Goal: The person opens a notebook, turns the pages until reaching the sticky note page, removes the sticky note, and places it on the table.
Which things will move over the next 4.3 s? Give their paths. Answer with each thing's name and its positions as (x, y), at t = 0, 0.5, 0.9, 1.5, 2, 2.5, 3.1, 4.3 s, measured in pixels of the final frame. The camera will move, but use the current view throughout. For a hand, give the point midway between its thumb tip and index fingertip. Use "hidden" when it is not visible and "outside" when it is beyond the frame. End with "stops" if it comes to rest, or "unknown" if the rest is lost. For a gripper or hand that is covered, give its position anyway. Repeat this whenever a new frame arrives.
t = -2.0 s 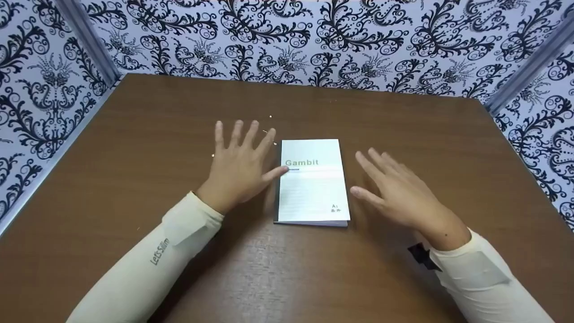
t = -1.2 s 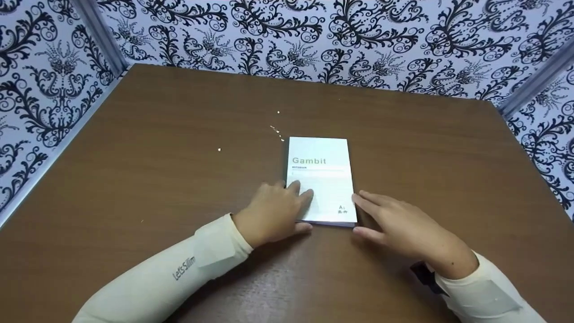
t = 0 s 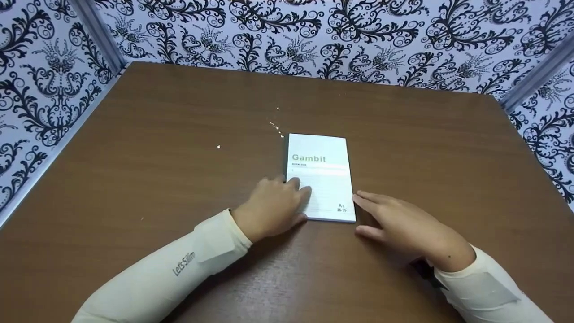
left hand: (304, 208) (304, 208) (305, 206) (307, 208) (308, 198) (314, 193) (328, 177) (319, 169)

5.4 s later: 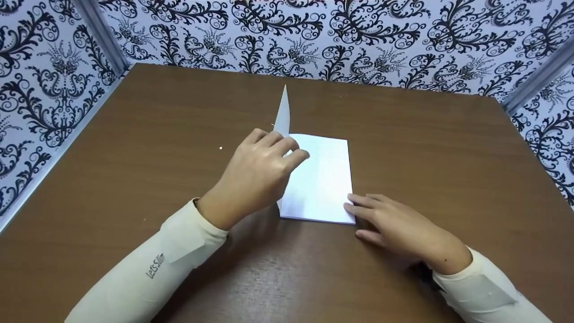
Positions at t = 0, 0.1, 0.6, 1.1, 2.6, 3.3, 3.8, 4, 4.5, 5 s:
white Gambit notebook: (312, 177) (312, 176) (305, 175) (294, 174) (286, 175) stops
left hand: (300, 155) (297, 155) (281, 151) (271, 153) (277, 180) (274, 187) (280, 188) (290, 191) (304, 202) (304, 201)

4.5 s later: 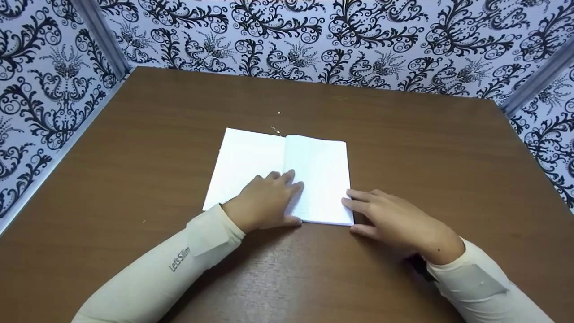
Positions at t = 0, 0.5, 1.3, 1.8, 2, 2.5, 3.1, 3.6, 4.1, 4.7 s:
left hand: (303, 204) (303, 203) (300, 205) (296, 208) (298, 200) (299, 186) (264, 174) (240, 178) (223, 184) (214, 193)

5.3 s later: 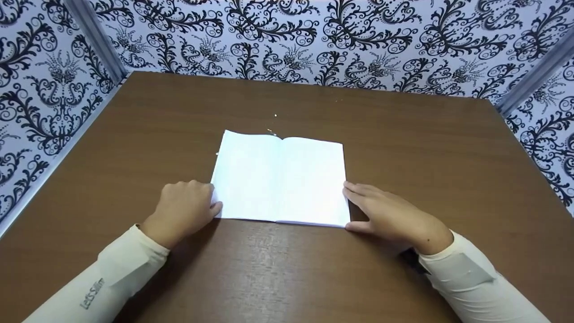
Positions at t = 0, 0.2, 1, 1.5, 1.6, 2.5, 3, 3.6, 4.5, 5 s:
left hand: (210, 208) (210, 209) (228, 186) (256, 192) (263, 193) (300, 208) (299, 207) (296, 209) (292, 210) (297, 203)

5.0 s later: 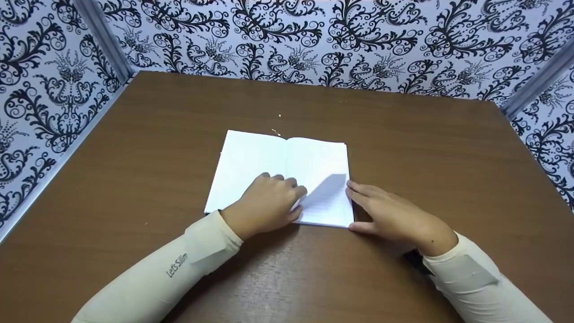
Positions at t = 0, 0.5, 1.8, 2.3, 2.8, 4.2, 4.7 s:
left hand: (301, 203) (303, 194) (269, 167) (244, 170) (233, 171) (215, 192) (215, 195)

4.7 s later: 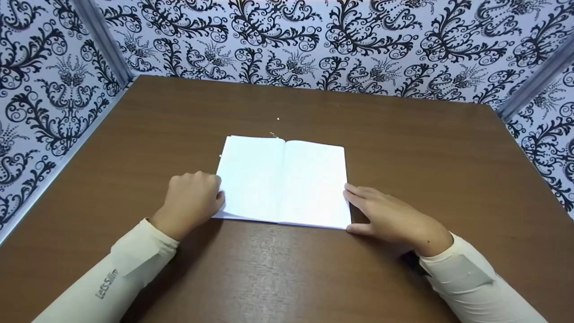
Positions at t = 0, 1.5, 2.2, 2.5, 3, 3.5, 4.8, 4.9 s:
left hand: (213, 197) (261, 191) (303, 206) (302, 212) stops

